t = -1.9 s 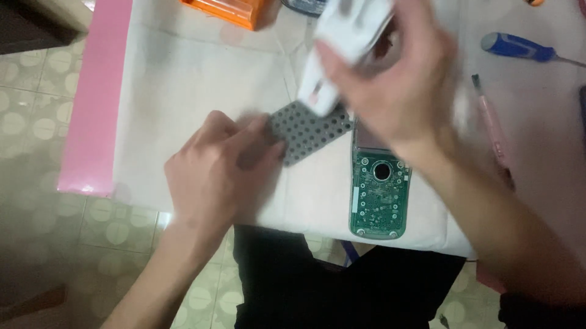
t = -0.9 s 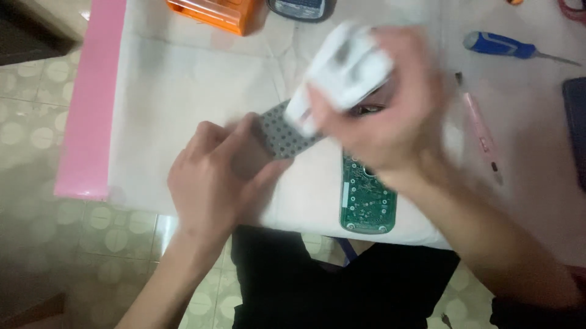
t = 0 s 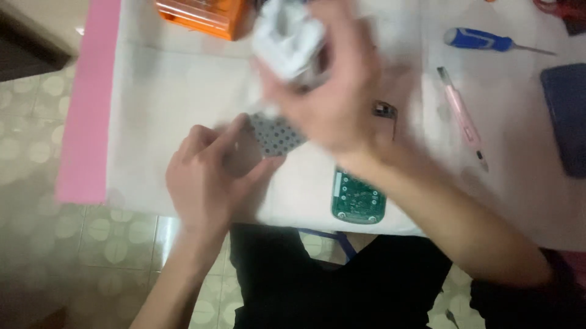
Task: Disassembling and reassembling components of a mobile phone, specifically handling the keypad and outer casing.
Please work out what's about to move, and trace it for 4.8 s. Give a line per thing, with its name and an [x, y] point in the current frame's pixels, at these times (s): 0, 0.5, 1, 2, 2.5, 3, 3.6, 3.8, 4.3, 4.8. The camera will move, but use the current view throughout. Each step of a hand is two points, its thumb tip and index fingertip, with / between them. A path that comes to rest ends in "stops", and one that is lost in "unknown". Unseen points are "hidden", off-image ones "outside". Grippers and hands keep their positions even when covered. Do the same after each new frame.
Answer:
white cleaning brush with dark bristles: [279, 55] [301, 94] [583, 115] [527, 137] stops
grey rubber keypad membrane: [270, 137] [264, 139] [287, 130] [452, 197] [456, 189] [468, 147] [369, 198] [363, 192] [367, 191] [364, 202]
left hand: [281, 161]/[244, 124] [283, 161]/[244, 117] [276, 157]/[258, 129] [421, 251]/[457, 203] [431, 178]/[440, 180] [430, 173]/[413, 169] [374, 170]/[371, 142] [364, 181]/[360, 131] [354, 196]/[341, 142] [340, 191]/[338, 179]
right hand: [260, 64]/[303, 22] [288, 91]/[319, 51] outside [477, 184]/[453, 169] [499, 167]/[481, 168] [512, 188]/[505, 150] [398, 212]/[396, 201] [386, 206]/[383, 199] [387, 206]/[386, 191] [386, 210]/[385, 199]

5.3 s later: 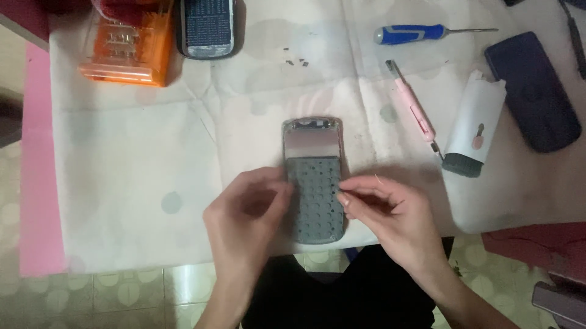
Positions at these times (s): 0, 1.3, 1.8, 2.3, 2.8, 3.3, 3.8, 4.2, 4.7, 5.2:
left hand: [287, 189]/[281, 177] [287, 187]/[287, 172] [292, 184]/[293, 164] [292, 182]/[293, 166] [296, 181]/[292, 164] [286, 212]/[280, 211] [289, 225]/[285, 216] [292, 206]/[284, 194] [324, 190]/[323, 172] [294, 198]/[295, 189]
right hand: [342, 201]/[338, 188] [341, 199]/[338, 187] [340, 199]/[336, 185] [338, 195]/[338, 173] [333, 194]/[335, 166] [342, 213]/[344, 178] [337, 221]/[338, 181] [339, 196]/[336, 165] [333, 189]/[331, 162] [311, 205]/[307, 170]

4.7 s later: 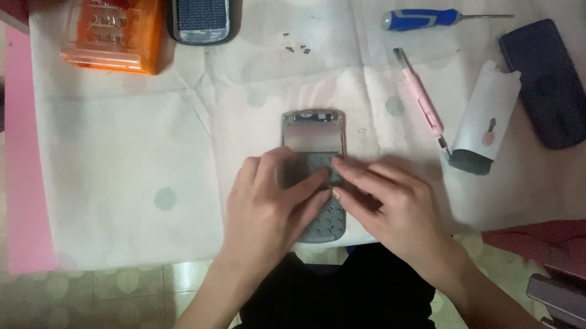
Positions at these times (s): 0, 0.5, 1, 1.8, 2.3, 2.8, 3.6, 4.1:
left hand: [326, 188]/[325, 170] [295, 197]/[296, 187] [291, 191]/[285, 179] [308, 268]/[320, 223] [314, 253]/[324, 223] [319, 269]/[326, 206] [321, 258]/[324, 199] [320, 271]/[325, 201]
right hand: [336, 187]/[334, 159] [313, 203]/[309, 167] [305, 203]/[306, 170] [345, 269]/[325, 227] [346, 271]/[331, 234] [347, 271]/[329, 236] [353, 271]/[334, 234] [477, 112]/[535, 92]

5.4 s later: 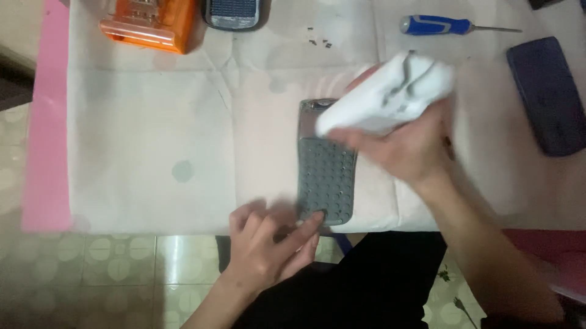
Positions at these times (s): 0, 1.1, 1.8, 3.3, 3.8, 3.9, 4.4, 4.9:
white cleaning brush with dark bristles: [383, 96] [502, 90] [524, 182] stops
dark blue phone back cover: [549, 96] [549, 96] [549, 96] outside [581, 82] [554, 68] [452, 88] [393, 89]
left hand: [314, 234]/[320, 216] [320, 238]/[320, 216] [353, 222]/[358, 202] unknown
right hand: [330, 143]/[363, 91] [446, 106]/[489, 87] [538, 165]/[551, 177] [566, 143]/outside [538, 163]/outside [513, 163]/outside [438, 166]/[504, 116] [413, 136]/[428, 118]

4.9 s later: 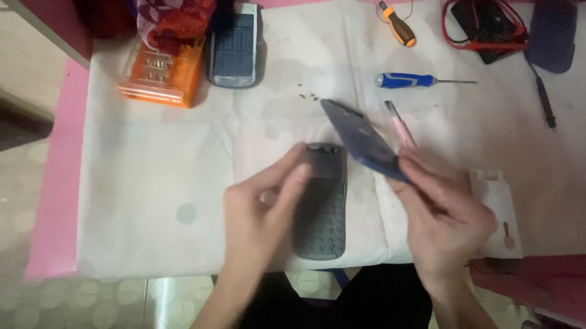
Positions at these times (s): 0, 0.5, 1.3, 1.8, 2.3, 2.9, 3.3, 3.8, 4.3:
dark blue phone back cover: [368, 142] [325, 191] [321, 197] [323, 200] [323, 202] [324, 200] [323, 193] stops
left hand: [305, 175]/[300, 148] [313, 257]/[300, 217] [302, 261]/[299, 226] [300, 261]/[304, 227] [290, 257]/[307, 233] [306, 262]/[311, 233] [302, 253]/[313, 235] [313, 258]/[311, 233] [320, 255]/[313, 229]
right hand: [390, 178]/[401, 163] [346, 253]/[348, 235] [356, 292]/[372, 227] [356, 295]/[361, 225] [360, 286]/[353, 220] [338, 255]/[342, 239] stops

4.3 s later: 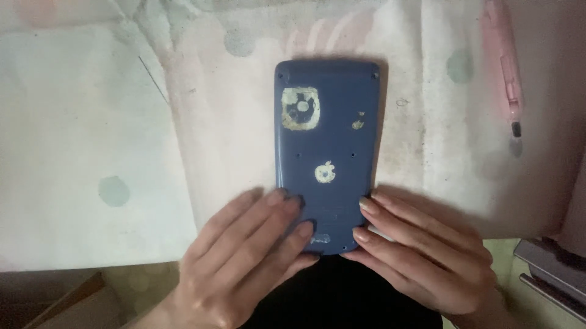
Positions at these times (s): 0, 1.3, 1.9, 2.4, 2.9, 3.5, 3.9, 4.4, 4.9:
dark blue phone back cover: [326, 162] [334, 151] [323, 170] [288, 206] [320, 164] [325, 167] [323, 160] [320, 155] [323, 161]
left hand: [317, 261]/[308, 227] [331, 271]/[314, 233] [308, 286]/[305, 253] [289, 308]/[283, 285] [302, 274]/[305, 244] [310, 270]/[306, 239] [304, 270]/[302, 233] [305, 262]/[297, 230] [323, 232]/[326, 152]
right hand: [343, 246]/[354, 231] [376, 242]/[384, 196] [356, 267]/[362, 228] [324, 303]/[336, 282] [343, 252]/[347, 229] [345, 253]/[350, 227] [345, 250]/[347, 223] [337, 246]/[345, 218] [339, 252]/[346, 223]

